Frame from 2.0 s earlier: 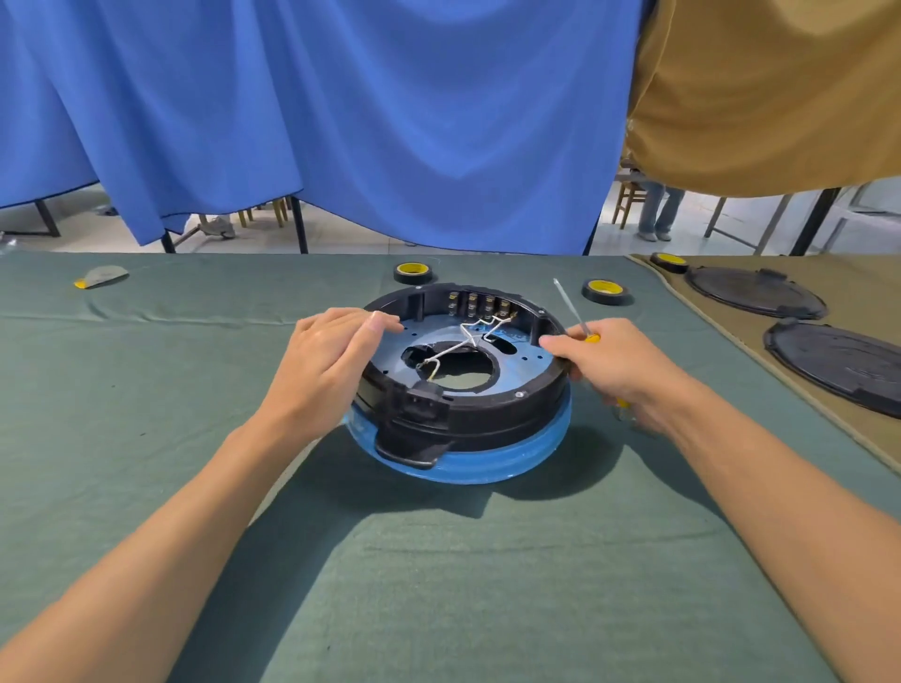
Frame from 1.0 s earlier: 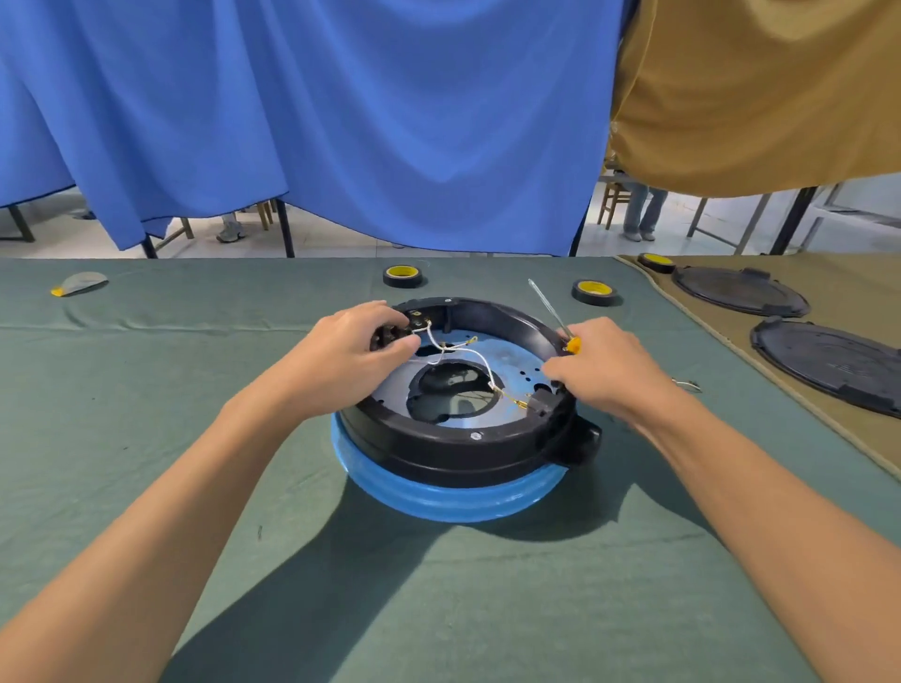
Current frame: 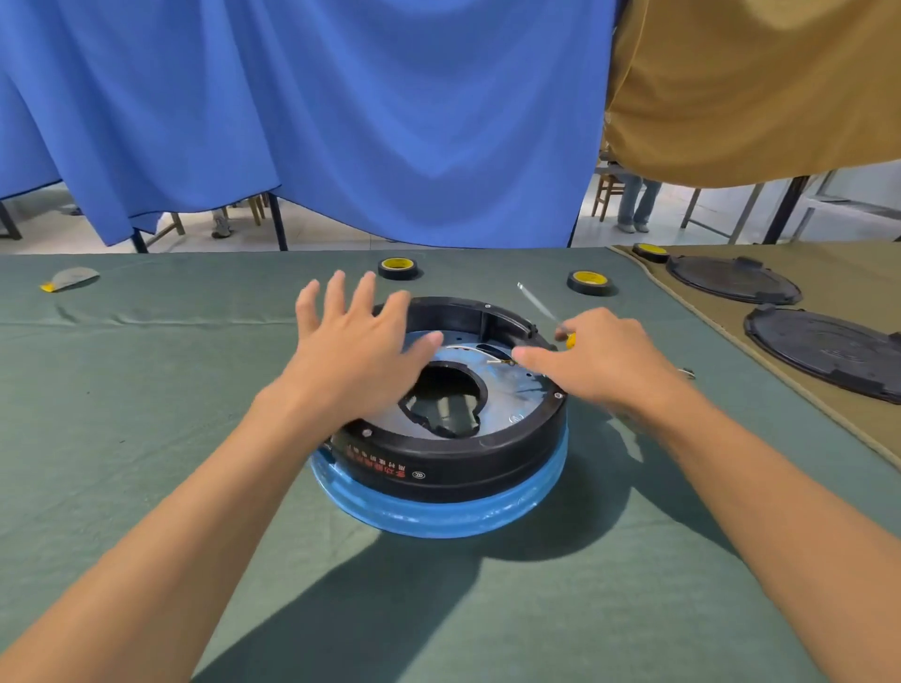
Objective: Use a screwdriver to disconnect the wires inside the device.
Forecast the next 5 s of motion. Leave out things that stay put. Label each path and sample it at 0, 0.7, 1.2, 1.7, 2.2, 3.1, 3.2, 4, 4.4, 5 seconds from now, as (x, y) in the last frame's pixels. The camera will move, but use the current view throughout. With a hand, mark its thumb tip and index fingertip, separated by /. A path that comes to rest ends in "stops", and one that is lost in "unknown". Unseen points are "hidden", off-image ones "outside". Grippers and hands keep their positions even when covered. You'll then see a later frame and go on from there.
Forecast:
yellow-handled screwdriver: (567, 337) (582, 337) (576, 364) (548, 356) (574, 337) (546, 357) (553, 357) (547, 356) (555, 362) (547, 350)
branched white wire harness: (443, 366) (404, 383) (413, 398) (411, 389) stops
black power socket: (531, 361) (511, 334) (514, 336) stops
left hand: (437, 333)/(405, 297) (505, 291)/(510, 300) (514, 308)/(526, 302) (514, 312)/(506, 311) stops
right hand: (511, 341)/(551, 354) (575, 335)/(589, 365) (565, 357)/(574, 388) (557, 360)/(589, 372) (566, 338)/(561, 351) (553, 352)/(582, 390) (559, 350)/(565, 364) (551, 353)/(576, 386) (559, 352)/(562, 358) (565, 345)/(561, 367)

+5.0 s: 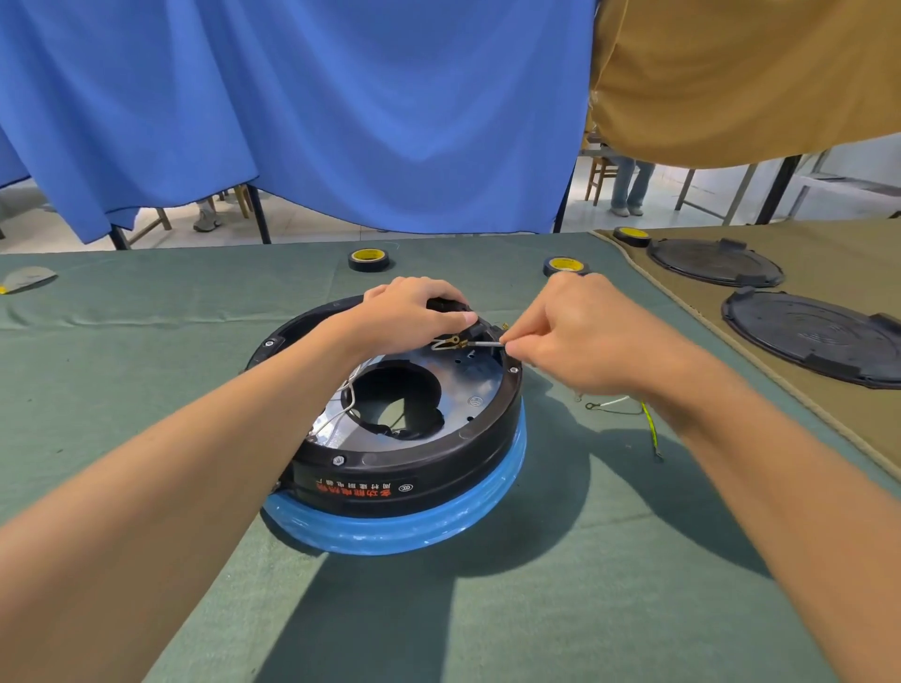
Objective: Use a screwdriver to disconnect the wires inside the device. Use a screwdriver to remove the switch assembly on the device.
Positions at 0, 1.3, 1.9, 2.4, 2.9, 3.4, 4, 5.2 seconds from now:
round black and blue cooker base: (391, 421) (391, 421) (391, 421) (391, 421) (386, 419) (382, 419) (383, 419) (345, 415)
yellow-handled screwdriver: (503, 345) (498, 349) (508, 351) (504, 278) (433, 311) (489, 223) (778, 285) (652, 359)
branched white wire harness: (349, 393) (349, 393) (349, 393) (349, 393) (346, 383) (392, 294) (618, 319) (632, 430)
black power socket: (481, 332) (481, 332) (481, 332) (481, 332) (473, 333) (464, 334) hidden (456, 344)
left hand: (476, 306)/(471, 304) (475, 306)/(470, 305) (475, 306)/(470, 303) (404, 269)/(411, 272) (338, 305)/(352, 295) (338, 264)/(336, 306) (507, 301)/(488, 304) (472, 380)/(479, 291)
right hand: (521, 339)/(518, 362) (505, 344)/(530, 383) (513, 342)/(518, 352) (499, 285)/(508, 309) (421, 340)/(410, 338) (474, 233)/(454, 246) (715, 315)/(701, 319) (609, 374)/(610, 387)

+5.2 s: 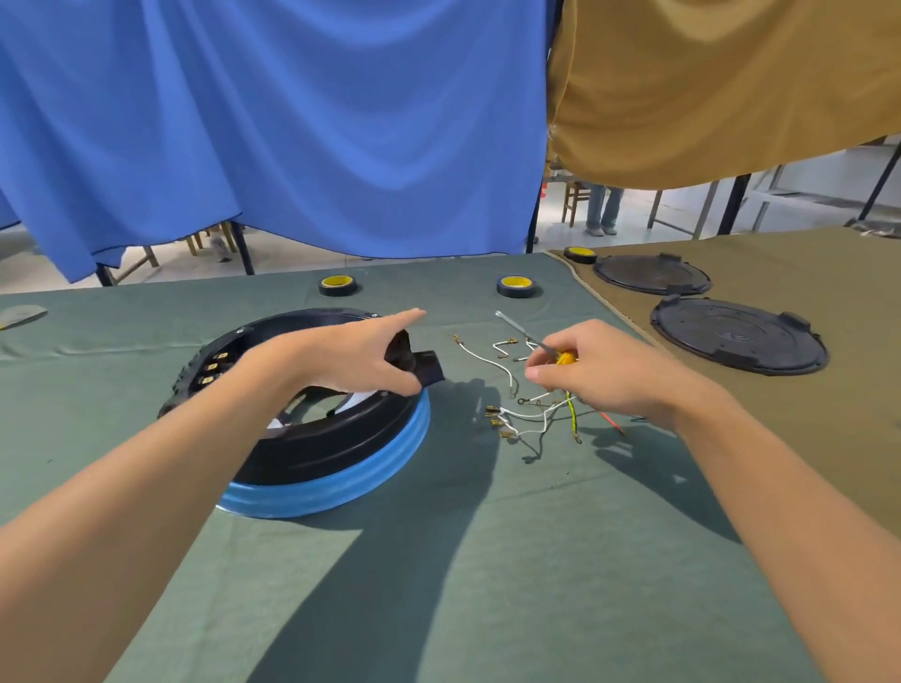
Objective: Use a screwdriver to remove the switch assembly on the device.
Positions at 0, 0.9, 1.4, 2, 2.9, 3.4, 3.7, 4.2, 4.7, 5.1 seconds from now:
round black and blue cooker base: (303, 415) (295, 375) (295, 371) (294, 370) (290, 372) (299, 374) stops
yellow-handled screwdriver: (559, 355) (440, 388) (414, 375) (432, 386) (432, 390) (435, 388) (445, 371) (503, 344) (497, 339) (483, 343)
branched white wire harness: (542, 414) (550, 390) stops
black power socket: (401, 352) (376, 356) (373, 349) (375, 346) (369, 352) (366, 355) (369, 343) (462, 324) (465, 359) (458, 364)
left hand: (414, 382)/(423, 307) (390, 352)/(333, 362) (377, 357)/(342, 389) (379, 357)/(341, 387) (348, 336)/(330, 371) (367, 357)/(370, 360) (371, 338)/(367, 329) (455, 320)/(455, 311) (454, 354)/(456, 337) (374, 360)/(376, 373)
right hand: (525, 369)/(528, 381) (432, 393)/(430, 409) (410, 373)/(416, 390) (417, 378)/(424, 400) (419, 381)/(423, 402) (423, 382)/(427, 401) (436, 367)/(434, 390) (481, 322)/(473, 335) (470, 357)/(470, 354) (463, 357)/(463, 356)

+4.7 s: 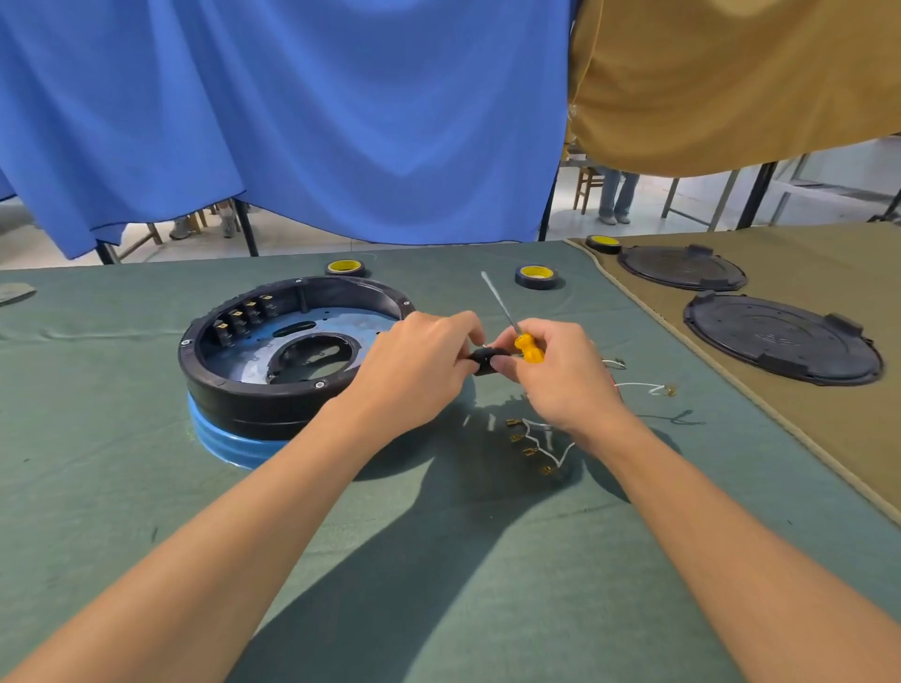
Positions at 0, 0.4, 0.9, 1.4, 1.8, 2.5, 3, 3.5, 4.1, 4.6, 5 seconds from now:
round black and blue cooker base: (300, 369) (300, 369) (293, 363) (321, 389) (331, 409) (349, 431) stops
yellow-handled screwdriver: (522, 338) (504, 340) (499, 328) (461, 349) (475, 360) (336, 379) (328, 389) (318, 384) (308, 396) (281, 400) (308, 384)
left hand: (475, 354)/(477, 334) (386, 358)/(388, 374) (382, 364)/(344, 392) (318, 295)/(319, 315) (232, 329)/(265, 339) (226, 358)/(275, 346) (233, 354)/(269, 335) stops
right hand: (491, 357)/(491, 354) (482, 355)/(483, 354) (473, 333)/(478, 353) (407, 365)/(445, 376) (422, 381)/(468, 395) (308, 376)/(300, 385) (300, 380)/(284, 386) (300, 376)/(302, 387) (303, 389)/(317, 423) (290, 390)/(297, 424) (301, 381)/(306, 387)

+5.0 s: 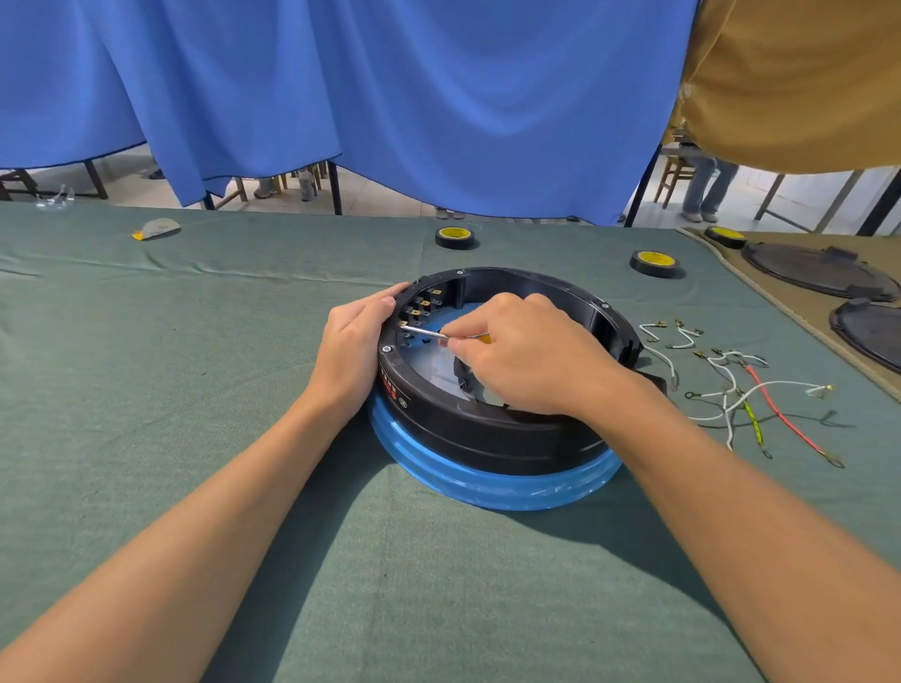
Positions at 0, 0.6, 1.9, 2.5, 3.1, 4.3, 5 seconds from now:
round black and blue cooker base: (503, 386) (497, 384) (467, 331) (473, 341) (475, 350) (478, 346) (478, 334)
yellow-handled screwdriver: (465, 337) (456, 315) (589, 264) (486, 403) (468, 397) (484, 388) (493, 379)
red and black rocker switch: hidden hidden (396, 342) (407, 350) (417, 353) (408, 349) (404, 350)
left hand: (388, 300)/(424, 286) (386, 297)/(431, 283) (369, 298)/(370, 275) (403, 295)/(436, 296) (411, 298)/(437, 294) (409, 302)/(435, 298) (371, 294)/(392, 271)
right hand: (464, 332)/(458, 340) (470, 314)/(481, 336) (561, 277)/(574, 266) (477, 408)/(484, 406) (475, 409)/(504, 437) (481, 384)/(522, 414) (483, 376)/(480, 396)

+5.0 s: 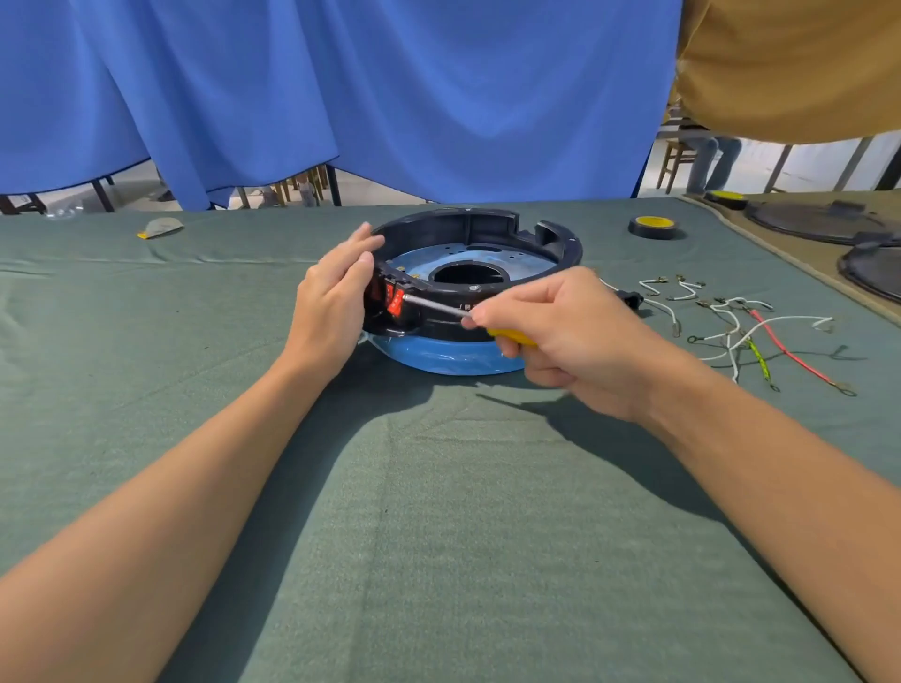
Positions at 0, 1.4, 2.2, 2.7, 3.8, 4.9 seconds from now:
round black and blue cooker base: (472, 289) (473, 289) (473, 289) (473, 289) (473, 289) (462, 312)
yellow-handled screwdriver: (486, 323) (486, 289) (504, 333) (637, 318) (643, 325) (667, 272)
red and black rocker switch: (396, 300) (400, 406) (475, 379) (618, 345) (611, 353) (615, 335)
left hand: (364, 258)/(385, 236) (368, 255)/(389, 241) (370, 246)/(386, 241) (453, 268)/(458, 274) (448, 269)/(454, 284) (374, 278)/(364, 239)
right hand: (475, 320)/(474, 342) (462, 279)/(469, 305) (462, 389)/(460, 358) (597, 364)/(606, 341) (602, 356)/(593, 325) (625, 263)/(622, 265)

